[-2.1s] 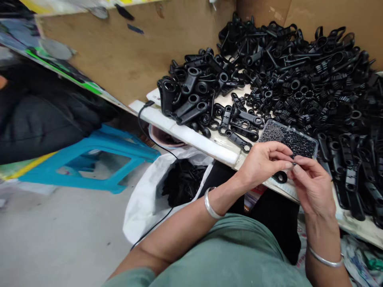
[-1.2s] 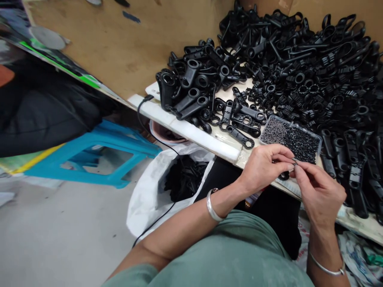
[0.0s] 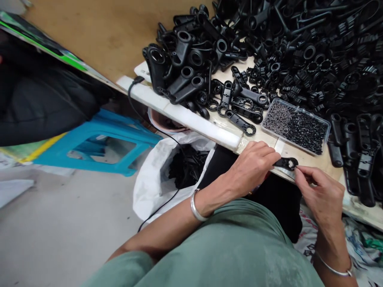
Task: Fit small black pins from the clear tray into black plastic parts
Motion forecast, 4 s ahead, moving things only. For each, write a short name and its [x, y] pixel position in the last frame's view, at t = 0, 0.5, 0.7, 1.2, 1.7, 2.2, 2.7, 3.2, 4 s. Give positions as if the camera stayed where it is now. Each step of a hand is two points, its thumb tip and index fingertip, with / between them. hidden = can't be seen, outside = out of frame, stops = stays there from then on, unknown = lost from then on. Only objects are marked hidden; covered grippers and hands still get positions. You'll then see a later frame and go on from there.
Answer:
black plastic link arm: [286, 163] [293, 165] [294, 164] [294, 166] [288, 164] [290, 164] [287, 164] [287, 163] [296, 164]
left hand: [268, 163]/[274, 164] [283, 159]/[287, 162] [285, 160]/[285, 167] [283, 161]/[285, 168] [282, 169]/[284, 167] [284, 170]/[285, 168] [282, 168]/[286, 169] [282, 166]/[290, 166] [291, 169]/[301, 159]
right hand: [299, 170]/[295, 173] [302, 172]/[299, 174] [303, 173]/[299, 175] [301, 173]/[299, 174] [297, 172]/[293, 174] [289, 171]/[288, 173] [289, 170]/[286, 173] [289, 168]/[291, 178] [293, 168]/[303, 153]

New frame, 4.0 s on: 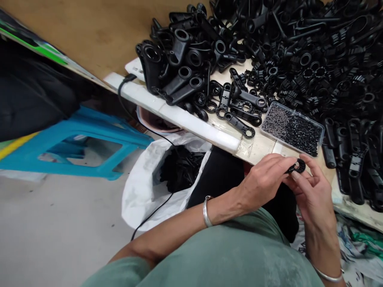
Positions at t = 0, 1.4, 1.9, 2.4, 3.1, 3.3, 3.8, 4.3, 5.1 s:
black plastic link arm: [296, 167] outside hidden hidden hidden hidden hidden hidden hidden
black plastic link arm: [240, 125] [240, 124] [249, 133] [255, 136] [286, 151] [285, 155] [284, 164] stops
left hand: [290, 172]/[300, 163] [248, 133]/[254, 132] [243, 130]/[244, 134] [255, 141]/[255, 136] [288, 149]/[285, 143] [294, 167]/[298, 158] [276, 162]/[284, 154] [277, 163]/[283, 158] [276, 163]/[282, 156]
right hand: [292, 170]/[300, 156] outside unknown

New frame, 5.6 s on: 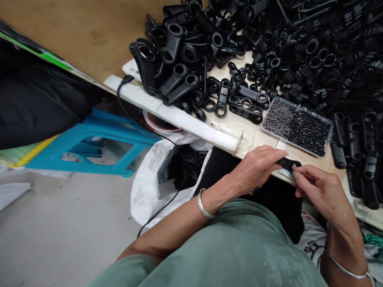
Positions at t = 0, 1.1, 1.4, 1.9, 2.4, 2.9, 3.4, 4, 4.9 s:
small black pin: hidden hidden hidden hidden hidden hidden [320, 139] [317, 139] [310, 134]
left hand: [280, 163]/[286, 157] [281, 163]/[286, 157] [282, 163]/[287, 157] [282, 127]/[282, 136] [280, 123]/[280, 136] [288, 118]/[289, 131] [299, 118]/[299, 126] [297, 118]/[307, 119] [307, 137]/[313, 122]
right hand: [293, 174]/[290, 175] [291, 170]/[289, 176] [295, 173]/[289, 174] [306, 140]/[300, 136] [311, 135]/[303, 133] [318, 137]/[314, 135] [323, 144]/[318, 141] [318, 143]/[316, 139] [314, 138]/[309, 137]

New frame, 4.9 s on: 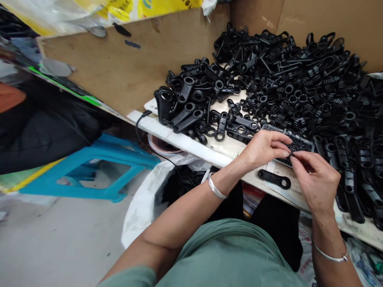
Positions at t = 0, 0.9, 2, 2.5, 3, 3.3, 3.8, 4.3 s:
small black pin: [291, 154] [295, 160] [297, 166] [297, 168] [296, 169] stops
left hand: [289, 156]/[292, 145] [299, 163]/[294, 151] [300, 169]/[295, 152] [296, 169]/[294, 152] [294, 170]/[296, 153] [293, 171]/[296, 155] [292, 171]/[295, 155] [289, 171]/[297, 159]
right hand: [294, 157]/[291, 156] [296, 163]/[295, 158] [298, 170]/[301, 166] [301, 168]/[304, 165] [296, 171]/[301, 169] [295, 172]/[300, 170] [294, 172]/[298, 171] [295, 173]/[292, 171]

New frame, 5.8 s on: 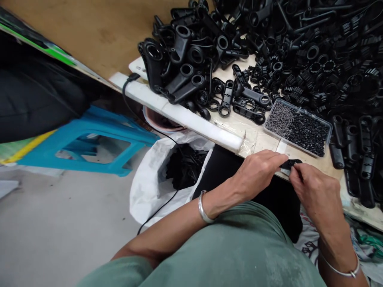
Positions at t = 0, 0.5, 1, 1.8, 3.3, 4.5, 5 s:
black plastic link arm: [290, 164] [288, 164] [286, 163] [286, 163] outside hidden hidden
black plastic link arm: [249, 115] [249, 115] [249, 115] [249, 115] [249, 115] [266, 117] [288, 152]
left hand: [277, 163]/[286, 162] [278, 167]/[283, 171] [279, 168]/[283, 171] [277, 163]/[283, 170] [294, 179]/[302, 175] [258, 114]/[260, 119] [285, 138]/[281, 148]
right hand: [294, 169]/[294, 175] [296, 168]/[298, 180] [296, 168]/[296, 179] [295, 166]/[296, 171] outside unknown

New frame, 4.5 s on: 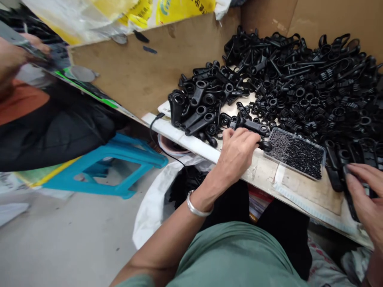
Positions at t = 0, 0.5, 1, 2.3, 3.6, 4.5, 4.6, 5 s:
black plastic link arm: [263, 145] [287, 177] stops
small black pin: hidden hidden hidden [297, 157] [291, 151] [298, 166] stops
left hand: [256, 143]/[259, 147] [282, 162]/[279, 171] [280, 148]/[278, 158] [294, 157]/[298, 160] [288, 150]/[291, 153] [297, 167]/[295, 158] [296, 167]/[295, 160] [296, 167]/[298, 163]

